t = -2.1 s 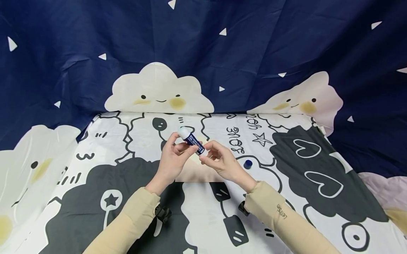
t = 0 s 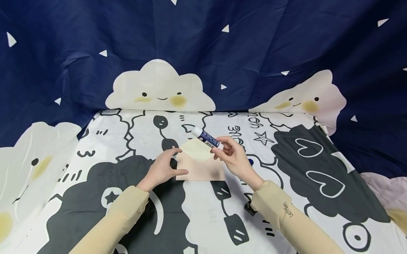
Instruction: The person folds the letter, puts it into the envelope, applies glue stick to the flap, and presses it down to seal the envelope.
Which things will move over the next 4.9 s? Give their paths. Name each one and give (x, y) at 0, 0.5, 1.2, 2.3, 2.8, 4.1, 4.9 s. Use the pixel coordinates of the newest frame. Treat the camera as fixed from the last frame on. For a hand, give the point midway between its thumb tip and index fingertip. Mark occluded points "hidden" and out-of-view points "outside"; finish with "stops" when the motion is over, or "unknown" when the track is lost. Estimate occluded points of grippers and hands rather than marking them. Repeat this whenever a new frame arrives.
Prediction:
blue and white glue stick: (208, 139) (209, 142) (207, 151) (204, 159) (199, 157) (201, 158) (202, 157)
right hand: (218, 145) (220, 149) (218, 154) (212, 160) (202, 156) (203, 162) (205, 161)

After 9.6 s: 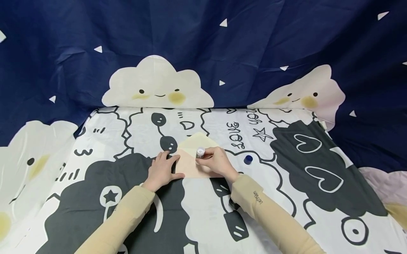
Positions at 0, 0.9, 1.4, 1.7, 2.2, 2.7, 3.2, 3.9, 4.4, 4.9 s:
blue and white glue stick: (199, 155) (205, 155) (199, 151) (198, 150) (195, 154) (190, 149) (190, 147) stops
left hand: (187, 165) (186, 165) (189, 162) (199, 159) (197, 147) (191, 143) (193, 141) (196, 141) (196, 138) (193, 137)
right hand: (201, 159) (207, 159) (200, 153) (199, 151) (196, 152) (196, 157) (200, 159) (201, 158) stops

